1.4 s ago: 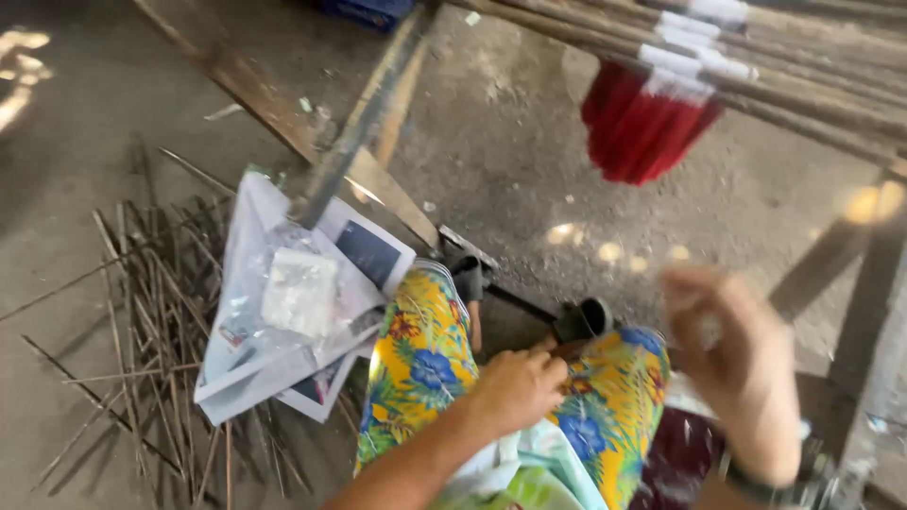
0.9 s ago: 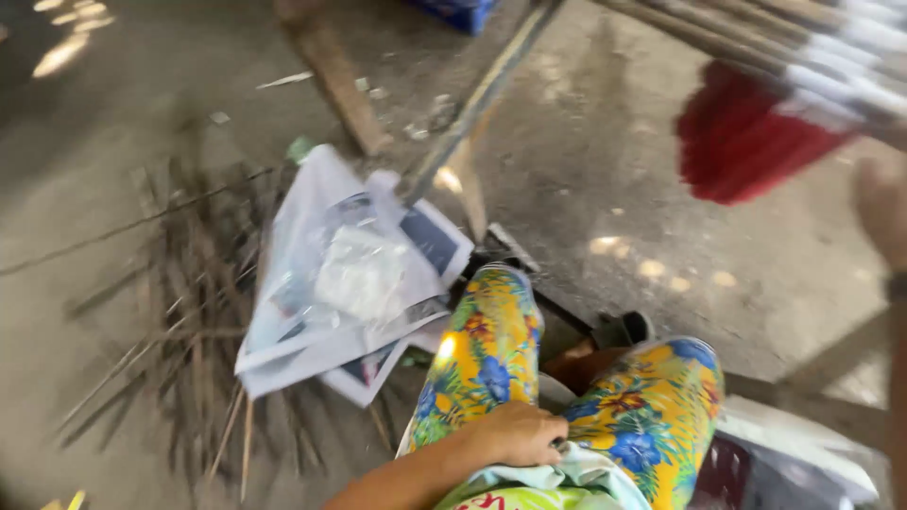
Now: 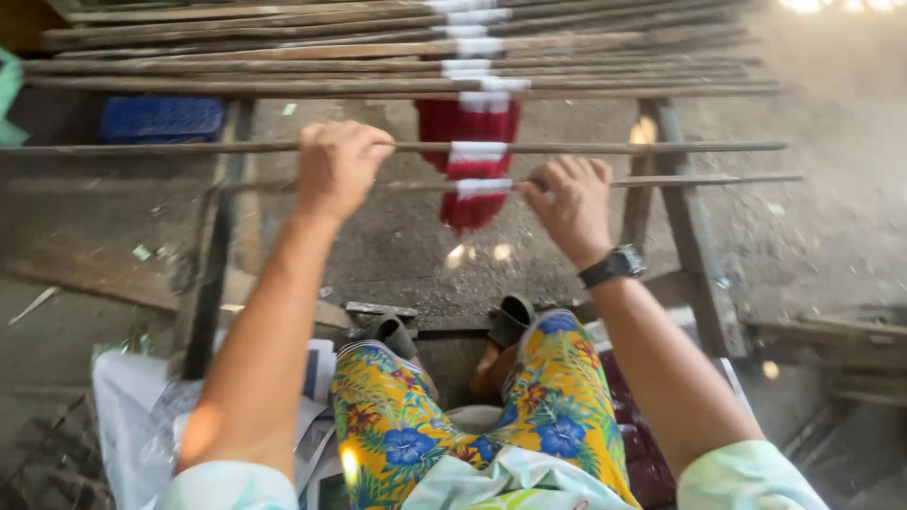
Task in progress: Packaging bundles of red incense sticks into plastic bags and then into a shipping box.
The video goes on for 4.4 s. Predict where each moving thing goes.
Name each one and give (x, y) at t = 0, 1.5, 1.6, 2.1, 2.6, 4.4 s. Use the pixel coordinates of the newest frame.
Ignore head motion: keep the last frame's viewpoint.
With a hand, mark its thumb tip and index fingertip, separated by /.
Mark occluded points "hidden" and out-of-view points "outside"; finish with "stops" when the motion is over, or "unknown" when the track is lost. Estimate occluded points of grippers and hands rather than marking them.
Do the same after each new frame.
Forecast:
long wooden rod with pale flecks: (475, 186) (486, 256) (482, 256) (443, 250) (452, 246) (440, 244)
long brown wooden rod: (397, 147) (458, 254) (444, 250) (404, 237) (425, 232) (423, 211)
bundle of red sticks with white tops: (475, 208) (498, 294) (496, 289) (490, 290) (493, 282) (500, 287)
bundle of red sticks with white tops: (478, 166) (498, 272) (495, 268) (482, 272) (491, 261) (503, 248)
left hand: (389, 148)/(389, 143) (438, 300)/(391, 256) (436, 301)/(388, 259) (442, 338)/(383, 306) (409, 436)/(395, 421) (313, 465)/(253, 481)
right hand: (516, 187)/(533, 184) (555, 311)/(587, 242) (570, 289)/(579, 240) (502, 289)/(496, 245) (513, 237)/(506, 237) (541, 356)/(526, 330)

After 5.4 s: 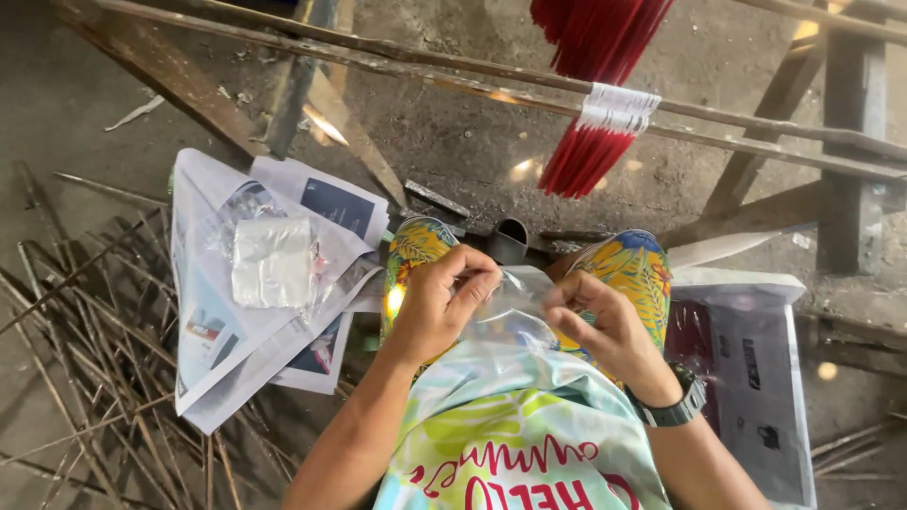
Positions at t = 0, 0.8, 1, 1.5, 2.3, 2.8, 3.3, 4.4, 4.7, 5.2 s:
bundle of red sticks with white tops: (588, 153) (588, 153) (588, 153) (588, 153) (599, 158) (576, 180) (577, 192) (578, 182) (577, 162) (593, 154)
clear plastic bag: (513, 305) (522, 246) (539, 246) (540, 279) (540, 272) (562, 257) (545, 284) (550, 249) (547, 215) (556, 199)
left hand: (498, 276)/(499, 275) (565, 295)/(546, 289) (527, 252)/(516, 263) (552, 182)/(552, 172) (635, 134)/(578, 157) (612, 193)/(613, 187) (615, 197)/(613, 176) (545, 217)/(552, 214) (530, 183)/(539, 180) (546, 171)/(553, 167)
right hand: (548, 315)/(545, 303) (570, 274)/(568, 273) (579, 272)/(582, 270) (582, 282)/(581, 284) (576, 293)/(576, 288) (593, 261)/(594, 261) (577, 258)/(569, 259) (588, 215)/(585, 220) (584, 187)/(584, 187) (615, 191)/(614, 181)

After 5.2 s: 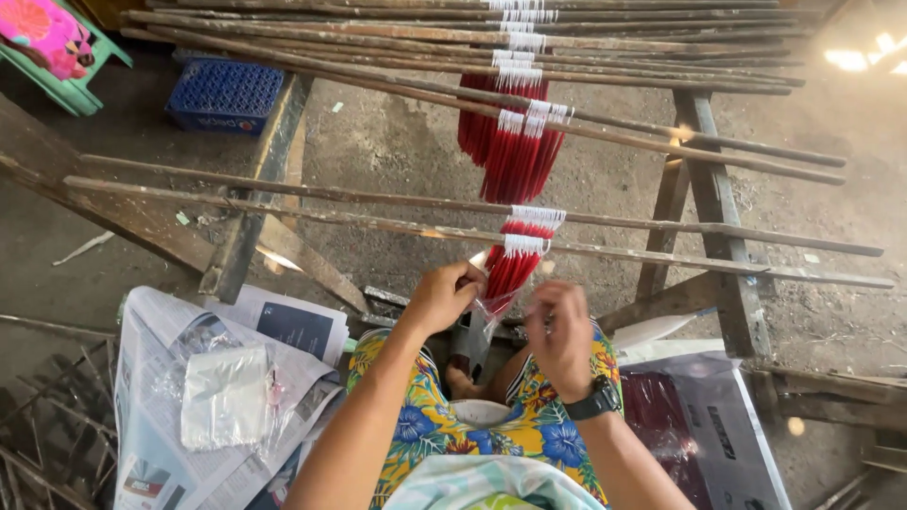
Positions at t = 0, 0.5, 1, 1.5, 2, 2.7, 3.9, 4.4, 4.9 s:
bundle of red sticks with white tops: (512, 273) (519, 279) (544, 282) (539, 286) (544, 280) (538, 285) (539, 266) (533, 265) (527, 275)
bundle of red sticks with white tops: (530, 228) (519, 228) (487, 273) (471, 284) (484, 270) (479, 274) (495, 257) (493, 257) (507, 266)
clear plastic bag: (489, 312) (518, 308) (525, 316) (523, 326) (525, 326) (518, 329) (514, 288) (510, 283) (517, 282)
left hand: (476, 289)/(483, 283) (522, 239)/(525, 198) (525, 257)/(517, 271) (501, 283)/(492, 268) (510, 258)/(495, 257) (495, 260)/(481, 255) (495, 269)/(489, 229) (493, 261)/(496, 231) (463, 252)/(453, 247)
right hand: (536, 303)/(533, 295) (513, 338)/(507, 331) (535, 342)/(530, 336) (512, 348)/(510, 338) (491, 363)/(502, 320) (502, 361)/(492, 342) (513, 310)/(509, 305) (503, 303)/(501, 301) (538, 275)/(535, 276)

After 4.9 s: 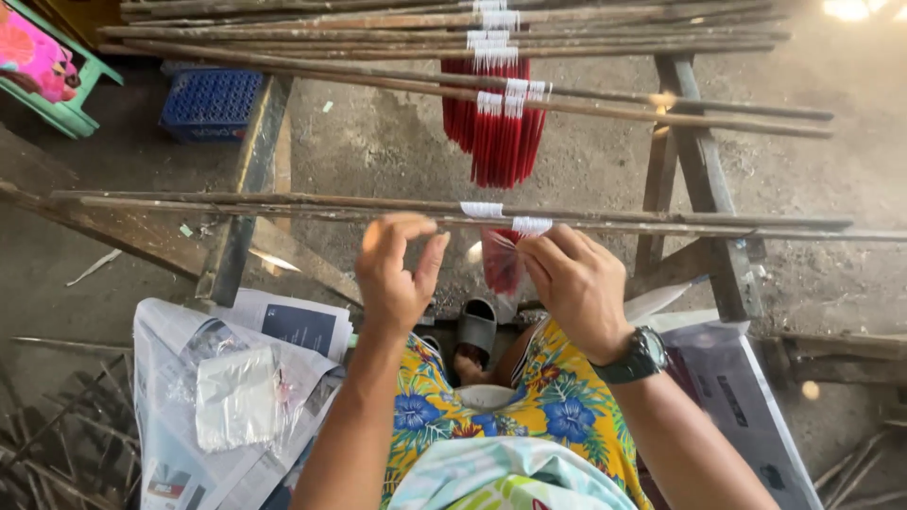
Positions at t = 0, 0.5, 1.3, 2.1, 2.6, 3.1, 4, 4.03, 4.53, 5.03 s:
long wooden rod with pale flecks: (503, 222) (457, 211) outside outside outside outside outside outside outside outside
long brown wooden rod: (451, 207) (425, 198) outside outside outside outside outside outside outside outside
bundle of red sticks with white tops: (513, 255) (523, 258) hidden outside (515, 507) outside outside outside outside outside
bundle of red sticks with white tops: (496, 248) (497, 249) hidden outside (510, 472) (485, 505) outside outside (514, 503) (496, 502)
clear plastic bag: (503, 262) (509, 265) hidden outside (513, 494) outside outside outside outside outside
left hand: (445, 235)/(435, 231) (410, 205)/(398, 203) (405, 509)/outside outside (223, 485)/(237, 496) outside outside outside outside outside
right hand: (523, 253)/(521, 255) (543, 266)/(546, 270) outside outside (553, 504)/(569, 498) outside outside outside (522, 498)/(512, 475) outside/(513, 509)

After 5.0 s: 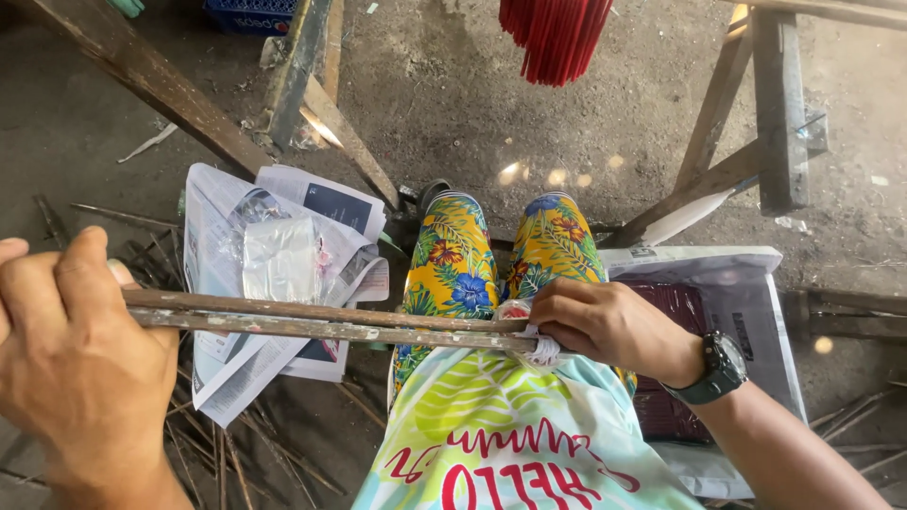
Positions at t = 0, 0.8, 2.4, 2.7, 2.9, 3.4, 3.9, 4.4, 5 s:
long wooden rod with pale flecks: (184, 320) (157, 332) hidden outside hidden hidden hidden hidden hidden
long brown wooden rod: (163, 299) (151, 310) hidden outside hidden hidden hidden hidden hidden
bundle of red sticks with white tops: (539, 344) (538, 342) (530, 340) (508, 337) (511, 330) (526, 334) (532, 333) (548, 292) (546, 295)
bundle of red sticks with white tops: (517, 313) (533, 310) (521, 318) (503, 319) (505, 314) (507, 328) (512, 332) (519, 294) (533, 289)
clear plastic bag: (519, 320) (535, 326) (526, 328) (507, 328) (510, 322) (524, 329) (539, 327) (533, 274) (529, 274)
left hand: (102, 260)/(99, 234) (84, 308)/(78, 262) unknown
right hand: (541, 330)/(532, 322) (556, 348)/(544, 331) (557, 324)/(571, 319) (535, 307)/(525, 307) (537, 308)/(517, 311) (548, 353)/(548, 305) (606, 314)/(595, 312) (524, 291)/(528, 307) (501, 328)/(516, 306)

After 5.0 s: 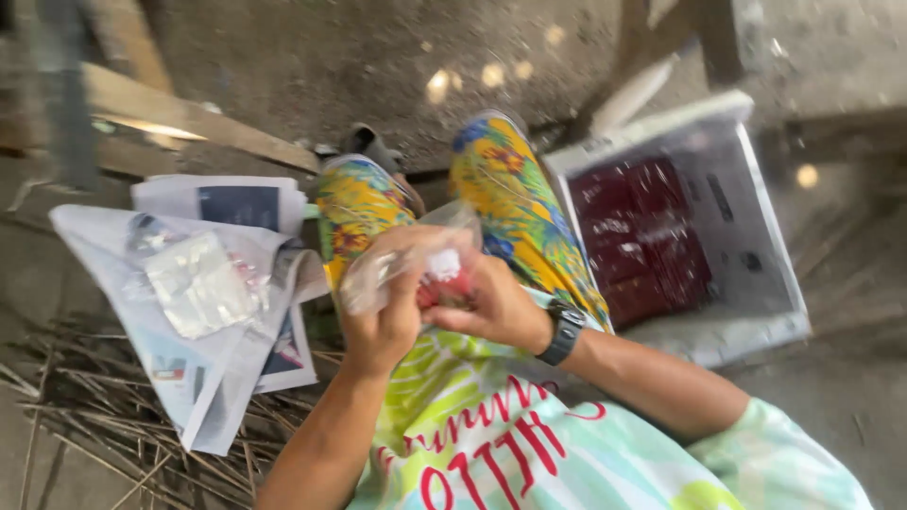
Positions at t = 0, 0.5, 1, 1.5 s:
bundle of red sticks with white tops: (452, 280) (808, 235) (796, 282) (656, 280)
bundle of red sticks with white tops: (435, 279) (801, 216) (796, 263) (662, 269)
clear plastic bag: (425, 262) (837, 217) (823, 274) (672, 280)
left hand: (424, 247)/(440, 243) (363, 202)/(346, 183) (432, 205)/(417, 180) (428, 190)/(414, 170)
right hand: (422, 322)/(434, 289) (782, 224)/(794, 231) (819, 279)/(830, 277) (688, 287)/(685, 293)

